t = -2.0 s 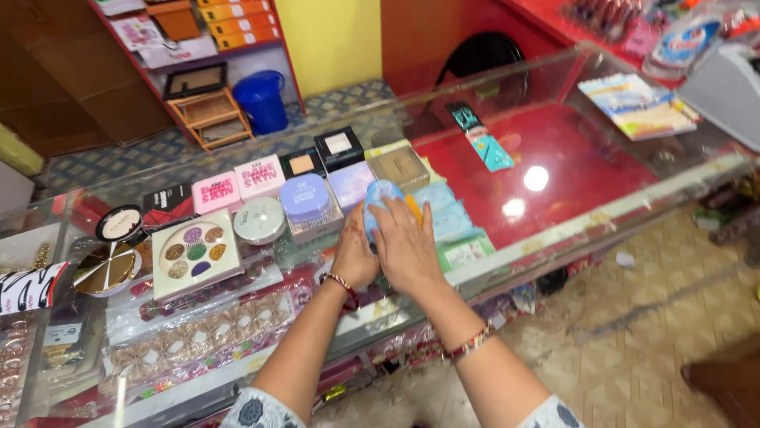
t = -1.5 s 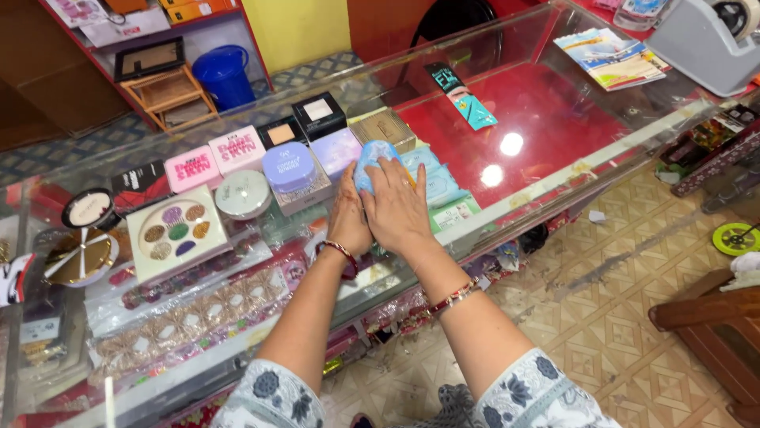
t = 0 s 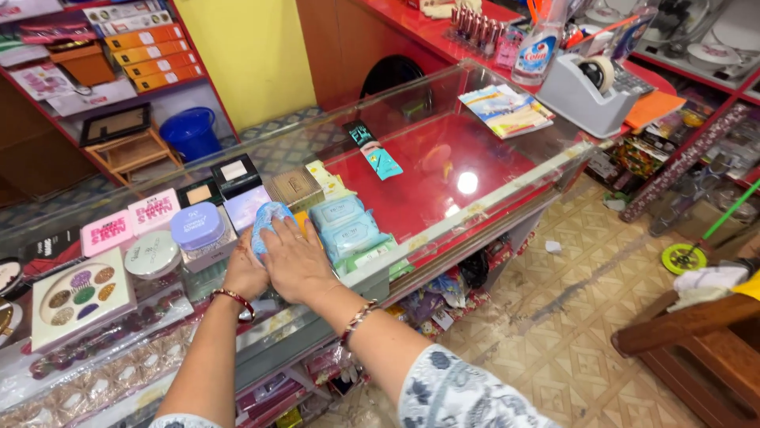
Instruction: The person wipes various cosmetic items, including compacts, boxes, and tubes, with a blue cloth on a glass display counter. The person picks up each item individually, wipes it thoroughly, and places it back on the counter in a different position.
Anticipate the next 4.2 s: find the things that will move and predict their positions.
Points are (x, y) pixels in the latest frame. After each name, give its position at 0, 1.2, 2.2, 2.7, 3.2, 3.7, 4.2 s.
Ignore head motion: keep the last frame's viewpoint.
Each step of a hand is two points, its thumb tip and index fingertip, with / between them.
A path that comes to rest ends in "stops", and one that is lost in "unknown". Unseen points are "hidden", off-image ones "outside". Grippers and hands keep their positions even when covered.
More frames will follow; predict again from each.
blue cleaning cloth: (270, 222) (301, 225) (299, 201) (316, 260) (271, 224) (267, 239) (279, 231)
orange sunscreen powder box: (300, 220) (277, 249) (278, 243) (291, 240) (273, 256) (318, 232) hidden
left hand: (280, 261)/(266, 225) (292, 265)/(259, 214) (283, 257)/(274, 234) (293, 268)/(279, 233) (285, 259)/(278, 238) (293, 274)/(282, 256) (296, 275)/(281, 259)
right hand: (266, 256)/(267, 231) (301, 237)/(307, 209) (292, 223)/(303, 204) (323, 222)/(323, 217) (284, 242)/(281, 211) (276, 265)/(272, 238) (286, 258)/(285, 233)

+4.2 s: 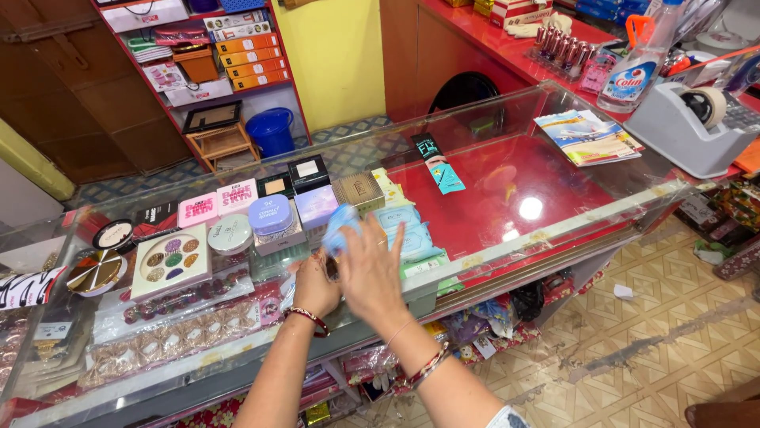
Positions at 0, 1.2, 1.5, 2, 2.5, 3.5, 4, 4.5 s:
blue cleaning cloth: (341, 226) (355, 213) (375, 232) (340, 220) (357, 250) (284, 252) (268, 294) (328, 291)
orange sunscreen powder box: hidden (338, 250) (340, 252) (331, 268) (325, 261) (282, 287) (232, 277) (303, 254)
left hand: (348, 270)/(336, 252) (354, 258)/(339, 243) (358, 252)/(331, 240) (307, 244)/(314, 255) (281, 253)/(294, 250) (263, 269)/(285, 251) (195, 265)/(230, 251) (273, 263)/(276, 258)
right hand: (343, 252)/(346, 228) (359, 239)/(360, 217) (382, 231)/(382, 212) (342, 238)/(346, 216) (357, 238)/(364, 222) (292, 254)/(293, 231) (258, 315)/(275, 282) (319, 264)/(344, 247)

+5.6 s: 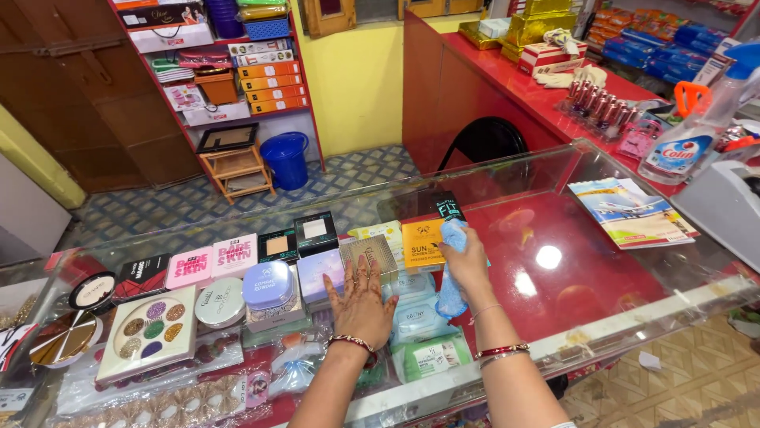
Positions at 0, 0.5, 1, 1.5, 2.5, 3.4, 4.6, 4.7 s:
blue cleaning cloth: (451, 262) (440, 253) (413, 230) (241, 276) outside outside outside outside
orange sunscreen powder box: (423, 243) (409, 255) stops
left hand: (396, 295)/(373, 259) (388, 311)/(373, 265) (373, 305)/(352, 254) (220, 339)/(183, 292) outside outside outside outside
right hand: (442, 243)/(458, 224) (427, 250)/(440, 228) (403, 236)/(418, 213) (229, 288)/(242, 256) outside outside outside outside

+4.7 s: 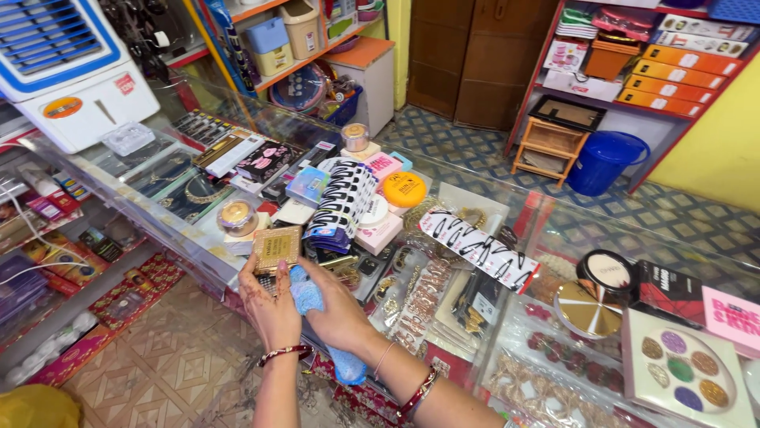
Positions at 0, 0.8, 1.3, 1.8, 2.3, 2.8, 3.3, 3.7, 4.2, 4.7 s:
blue cleaning cloth: (305, 292) (493, 357) (527, 356) (501, 323) (519, 341) (571, 387) outside outside outside outside
brown checkered compact box: (270, 279) (437, 329) (469, 347) (456, 297) (477, 305) (499, 319) (740, 404) outside outside outside
gold compact box: (277, 247) (453, 297) (474, 288) (425, 252) (421, 264) (428, 272) (428, 272) hidden hidden hidden
left hand: (284, 263)/(255, 255) (480, 336)/(442, 314) (493, 319)/(456, 273) (449, 266)/(402, 246) (440, 285)/(407, 257) (523, 340)/(489, 307) outside outside outside outside
right hand: (314, 312)/(304, 257) (504, 377)/(493, 322) (521, 373)/(533, 336) (489, 348)/(510, 313) (514, 361)/(524, 323) (564, 408)/(572, 368) outside outside outside outside

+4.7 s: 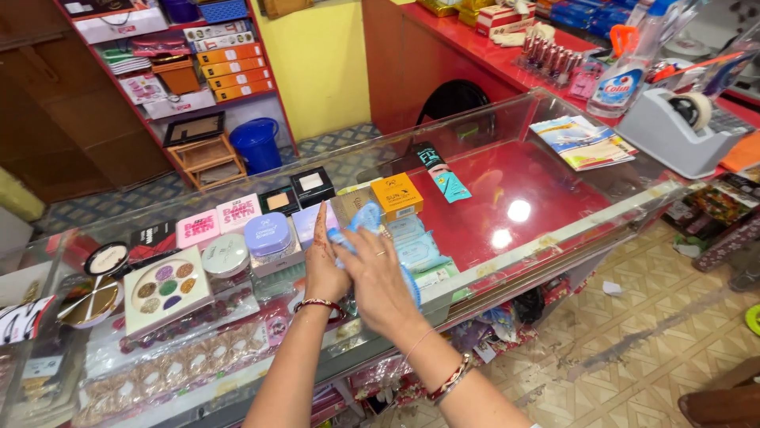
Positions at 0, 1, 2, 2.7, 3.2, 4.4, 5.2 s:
blue cleaning cloth: (365, 226) (396, 226) (364, 227) (360, 232) (372, 226) (354, 202) (360, 198)
brown checkered compact box: (323, 260) (357, 257) (356, 254) (346, 254) (352, 248) (343, 236) (360, 242)
left hand: (363, 257)/(320, 198) (367, 269)/(353, 243) (371, 252)/(361, 240) (365, 259)/(350, 240) (372, 262)/(347, 241) (324, 205)/(350, 196) (341, 209)/(364, 211)
right hand: (359, 269)/(340, 243) (382, 262)/(366, 225) (379, 252)/(359, 216) (376, 258)/(355, 222) (383, 258)/(370, 218) (358, 226)/(353, 199) (367, 193)/(361, 198)

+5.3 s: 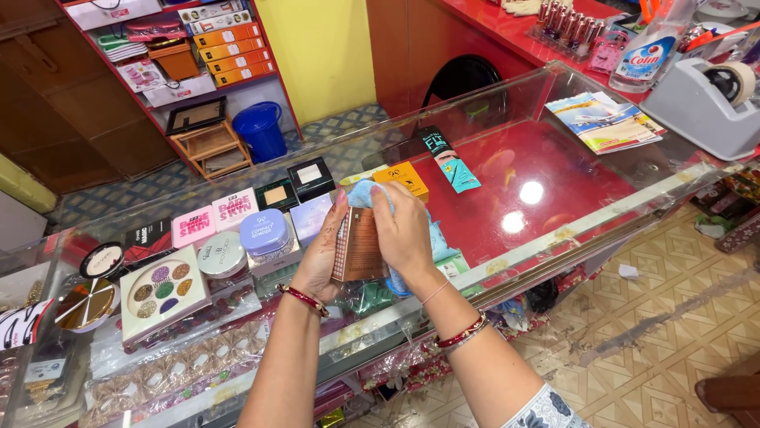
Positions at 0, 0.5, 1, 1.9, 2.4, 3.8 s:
blue cleaning cloth: (363, 195) (429, 246) (476, 225) (443, 207) (476, 212) (443, 200)
brown checkered compact box: (357, 245) (397, 192) (479, 160) (449, 148) (440, 157) (440, 157)
left hand: (339, 201)/(362, 199) (420, 235)/(375, 148) (460, 226)/(427, 142) (439, 220)/(403, 170) (442, 205)/(433, 153) (417, 199)/(418, 160)
right hand: (375, 187)/(371, 194) (440, 191)/(424, 210) (490, 175)/(471, 182) (452, 163)/(447, 177) (464, 177)/(478, 175) (437, 161)/(439, 148)

